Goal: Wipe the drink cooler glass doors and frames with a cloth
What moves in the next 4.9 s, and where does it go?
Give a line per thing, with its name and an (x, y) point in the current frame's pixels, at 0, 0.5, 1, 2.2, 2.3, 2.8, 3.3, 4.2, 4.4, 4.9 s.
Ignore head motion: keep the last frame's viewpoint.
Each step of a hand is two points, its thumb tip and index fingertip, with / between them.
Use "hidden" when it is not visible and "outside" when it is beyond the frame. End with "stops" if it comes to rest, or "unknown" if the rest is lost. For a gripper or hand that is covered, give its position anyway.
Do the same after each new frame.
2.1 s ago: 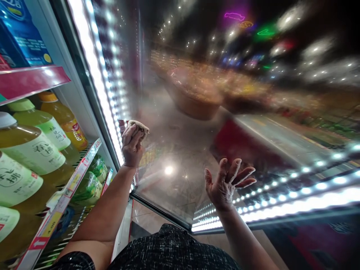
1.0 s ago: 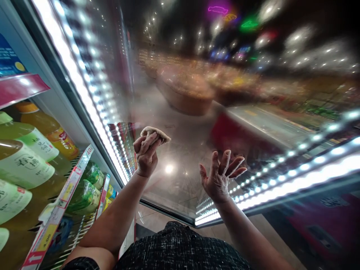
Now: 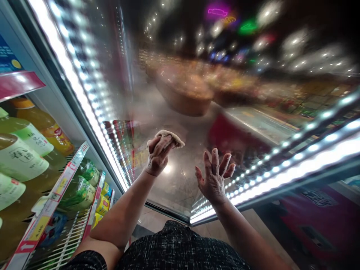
beige cleaning cloth: (169, 138) (173, 137) (177, 136) (205, 145) (208, 147) (220, 151) (220, 154) (239, 157) (249, 149) (261, 157)
left hand: (168, 149)/(175, 144) (176, 150)/(181, 143) (180, 148)/(186, 142) (203, 158)/(215, 151) (205, 159)/(218, 152) (217, 164)/(232, 157) (220, 167)/(234, 160) (242, 173)/(256, 166) (254, 169)/(271, 160) (272, 180)/(286, 170)
right hand: (198, 167)/(205, 153) (203, 170)/(211, 156) (210, 172)/(219, 158) (227, 175)/(245, 162) (228, 175)/(248, 163) unknown

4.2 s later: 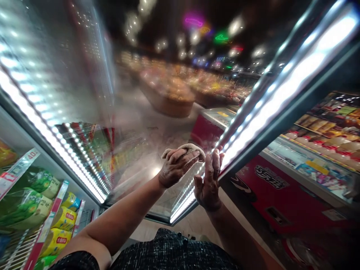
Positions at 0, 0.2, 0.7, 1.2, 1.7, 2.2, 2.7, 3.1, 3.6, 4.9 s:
beige cleaning cloth: (187, 151) (193, 144) (202, 150) (214, 142) (206, 134) (198, 135) (186, 144) (191, 138) (170, 146) (147, 127)
left hand: (190, 165)/(200, 158) (198, 160)/(207, 151) (209, 168)/(219, 159) (222, 160)/(233, 151) (209, 154)/(224, 147) (190, 145)/(203, 134) (178, 155)/(162, 134) (140, 148)/(110, 134) (139, 149)/(110, 134) (116, 145)/(97, 134)
right hand: (196, 176)/(209, 155) (201, 176)/(218, 155) (201, 178)/(219, 157) (204, 184)/(228, 163) (202, 182)/(224, 163) (193, 172)/(216, 157) (177, 156)/(176, 147) (186, 149)/(179, 140) (171, 155)/(157, 148) (147, 142)/(131, 136)

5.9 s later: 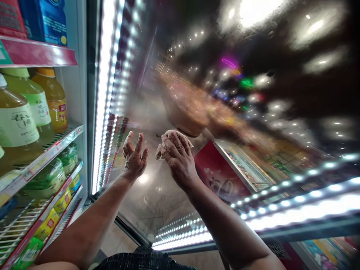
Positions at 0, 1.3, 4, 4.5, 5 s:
beige cleaning cloth: (173, 143) (155, 125) (120, 119) (116, 116) (116, 108)
left hand: (148, 149)/(142, 134) (140, 146)/(127, 126) unknown
right hand: (167, 153)/(160, 144) (146, 136)/(140, 128) (112, 123)/(110, 117) (106, 118)/(105, 113) (106, 113)/(105, 109)

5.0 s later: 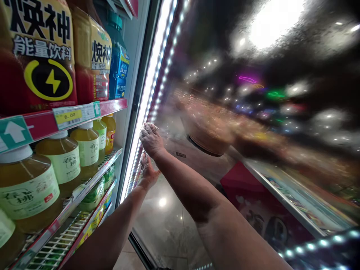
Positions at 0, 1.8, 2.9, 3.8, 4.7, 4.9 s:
beige cleaning cloth: (148, 133) (163, 135) (181, 137) (194, 152) (204, 163) (210, 166)
right hand: (141, 138)/(140, 134) (155, 139)/(153, 135) (173, 146)/(168, 139) (185, 159)/(179, 150) (194, 174)/(188, 163) (200, 176)/(193, 164)

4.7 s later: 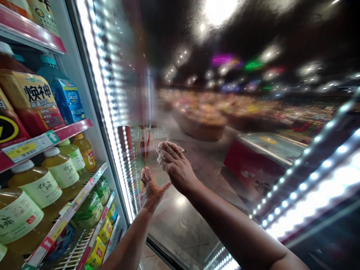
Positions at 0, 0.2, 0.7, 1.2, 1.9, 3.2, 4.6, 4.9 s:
beige cleaning cloth: (168, 152) (172, 153) (184, 157) (206, 157) (229, 166) (257, 163) (245, 145) (231, 141)
right hand: (160, 164)/(154, 156) (165, 164)/(158, 156) (178, 167)/(169, 160) (196, 168)/(185, 160) (222, 177)/(207, 167) (232, 172)/(255, 153) (224, 157)/(229, 137) (220, 155)/(213, 136)

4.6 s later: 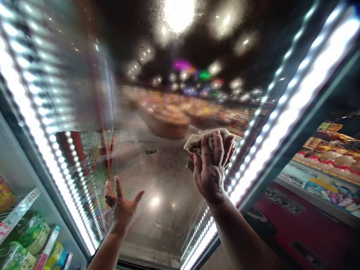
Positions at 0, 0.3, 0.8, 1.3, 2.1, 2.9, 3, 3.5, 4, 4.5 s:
beige cleaning cloth: (208, 143) (198, 141) (188, 139) (170, 145) (153, 144) (138, 138) (139, 132) (129, 125) (114, 131) (101, 129)
left hand: (141, 189)/(116, 177) (141, 189)/(117, 177) (138, 185)/(108, 170) (137, 184)/(108, 170) (138, 184)/(108, 170) (138, 184)/(110, 170) (138, 184)/(110, 170) (136, 183)/(112, 170) (132, 183)/(112, 171) (130, 182)/(102, 168)
right hand: (193, 156)/(196, 137) (189, 155)/(182, 137) (175, 153)/(170, 139) (167, 154)/(154, 148) (149, 155)/(136, 145) (135, 147)/(122, 133) (133, 144)/(121, 131) (120, 139)/(110, 126) (106, 140)/(97, 130) (92, 138)/(83, 129)

